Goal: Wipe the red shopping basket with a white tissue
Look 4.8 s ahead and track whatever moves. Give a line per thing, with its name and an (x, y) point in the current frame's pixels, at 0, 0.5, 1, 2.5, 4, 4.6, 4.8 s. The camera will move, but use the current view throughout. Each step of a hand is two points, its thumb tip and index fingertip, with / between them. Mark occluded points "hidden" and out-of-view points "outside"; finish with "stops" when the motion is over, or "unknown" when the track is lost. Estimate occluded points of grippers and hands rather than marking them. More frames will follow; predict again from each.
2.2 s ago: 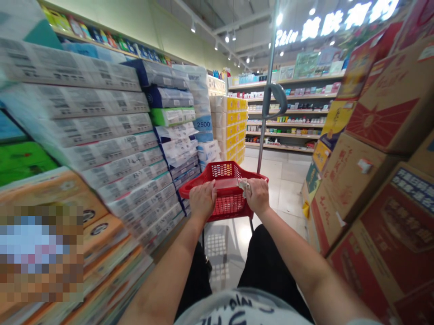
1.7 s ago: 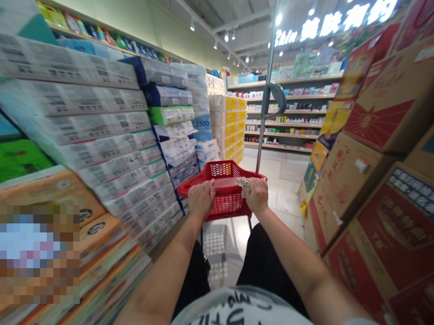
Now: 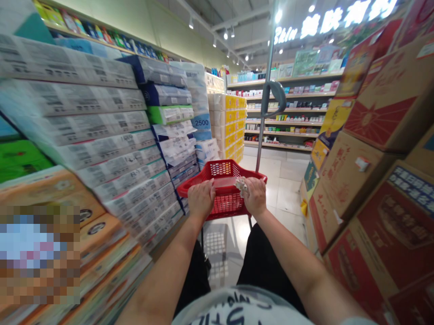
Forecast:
red shopping basket cart: (222, 190) (223, 192) (223, 191) (223, 190) (221, 187) (213, 192) (212, 193)
crumpled white tissue: (241, 186) (243, 186) (242, 184) (240, 177) (239, 175) (225, 181) (218, 190)
left hand: (214, 188)/(213, 179) (214, 188)/(213, 179) (213, 187)/(213, 179) (214, 188)/(213, 179) (208, 182)/(209, 175) (216, 178)/(217, 179) (212, 178)/(213, 179)
right hand: (244, 183)/(243, 179) (244, 182)/(244, 181) (243, 181)/(243, 180) (241, 179)/(243, 181) (238, 175)/(243, 179) (225, 180)/(229, 183) (220, 191)/(220, 184)

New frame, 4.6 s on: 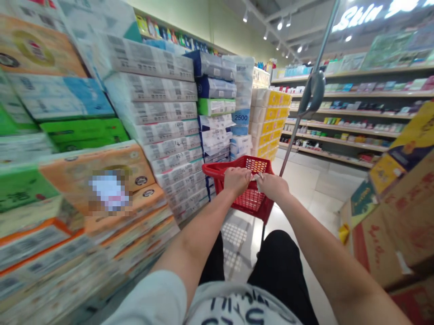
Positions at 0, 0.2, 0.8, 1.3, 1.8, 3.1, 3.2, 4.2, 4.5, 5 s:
crumpled white tissue: (258, 178) (250, 186) (253, 182) (248, 186) (251, 183) (261, 180) (260, 177) (267, 184) stops
left hand: (250, 173)/(250, 174) (246, 172)/(246, 173) (246, 171)/(246, 174) (246, 172)/(246, 174) (247, 169)/(249, 168) (260, 178)/(258, 178) (259, 178)/(256, 179) (267, 185)/(264, 182) (268, 182)/(261, 186) (270, 182)/(265, 183)
right hand: (258, 178)/(262, 182) (252, 187)/(252, 181) (256, 185)/(256, 180) (253, 189)/(251, 181) (254, 187)/(253, 178) (264, 181)/(260, 178) (263, 180)/(258, 175) (271, 185)/(268, 188) stops

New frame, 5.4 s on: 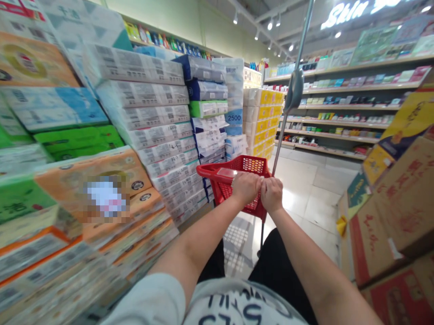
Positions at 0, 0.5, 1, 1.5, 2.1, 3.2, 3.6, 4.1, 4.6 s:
red shopping basket cart: (237, 184) (239, 185) (241, 183) (241, 181) (244, 183) (249, 181) (250, 181) (252, 184) (257, 187)
crumpled white tissue: (261, 181) (260, 182) (262, 183) (254, 180) (251, 178) (251, 176) (251, 174) (252, 173) (267, 178)
left hand: (261, 180)/(258, 182) (259, 181)/(257, 181) (259, 181)/(257, 183) (250, 187)/(253, 177) (244, 185)/(250, 175) (245, 182)/(252, 173) (245, 179)/(251, 171) (250, 178)/(254, 171) (265, 182)/(269, 176)
right hand: (264, 182)/(261, 187) (263, 183)/(260, 188) (265, 183)/(261, 186) (259, 186)/(255, 178) (262, 190)/(259, 180) (266, 188)/(264, 179) (268, 187)/(266, 178) (273, 187)/(270, 179) (280, 189)/(276, 180)

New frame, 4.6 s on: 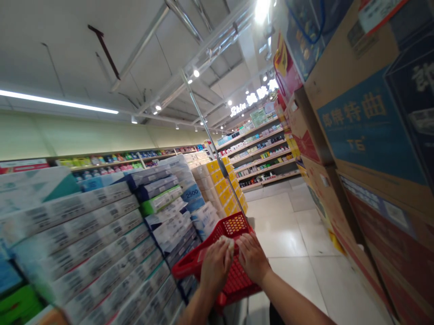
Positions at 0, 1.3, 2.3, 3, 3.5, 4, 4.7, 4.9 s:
red shopping basket cart: (221, 262) (221, 259) (215, 259) (215, 254) stops
crumpled white tissue: (228, 245) (225, 242) (228, 244) (217, 236) (223, 247) (224, 250) (223, 248) (226, 250)
left hand: (226, 250)/(229, 240) (220, 243)/(223, 240) (222, 241)/(225, 240) (213, 231)/(210, 223) (219, 242)/(220, 241) (217, 244)/(218, 242) stops
right hand: (243, 249)/(235, 242) (241, 248)/(233, 241) (234, 246)/(231, 240) (219, 251)/(218, 236) (224, 246)/(222, 235) (219, 248)/(229, 242) (224, 243)/(232, 241) (227, 251)/(228, 242)

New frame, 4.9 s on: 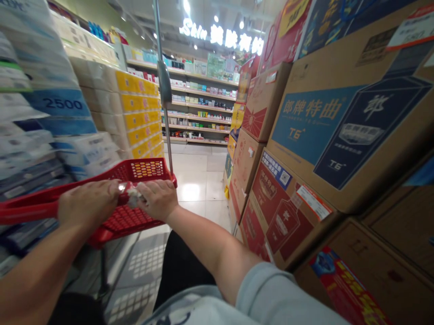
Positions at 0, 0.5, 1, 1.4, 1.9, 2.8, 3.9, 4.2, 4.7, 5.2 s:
red shopping basket cart: (115, 200) (118, 198) (119, 198) (118, 200) (120, 201) (121, 200) (115, 202) (113, 202) (110, 204) (114, 214)
crumpled white tissue: (135, 196) (133, 193) (137, 192) (138, 193) (142, 195) (143, 192) (140, 199) (131, 201) (124, 208) (118, 217)
right hand: (136, 197)/(139, 188) (139, 186)/(149, 186) (142, 188)/(151, 187) (143, 188)/(151, 187) (145, 189)/(153, 188) (148, 187)/(156, 187) (144, 193)/(148, 188) (135, 195)/(144, 194) (126, 202)/(134, 198) (123, 207)/(130, 206)

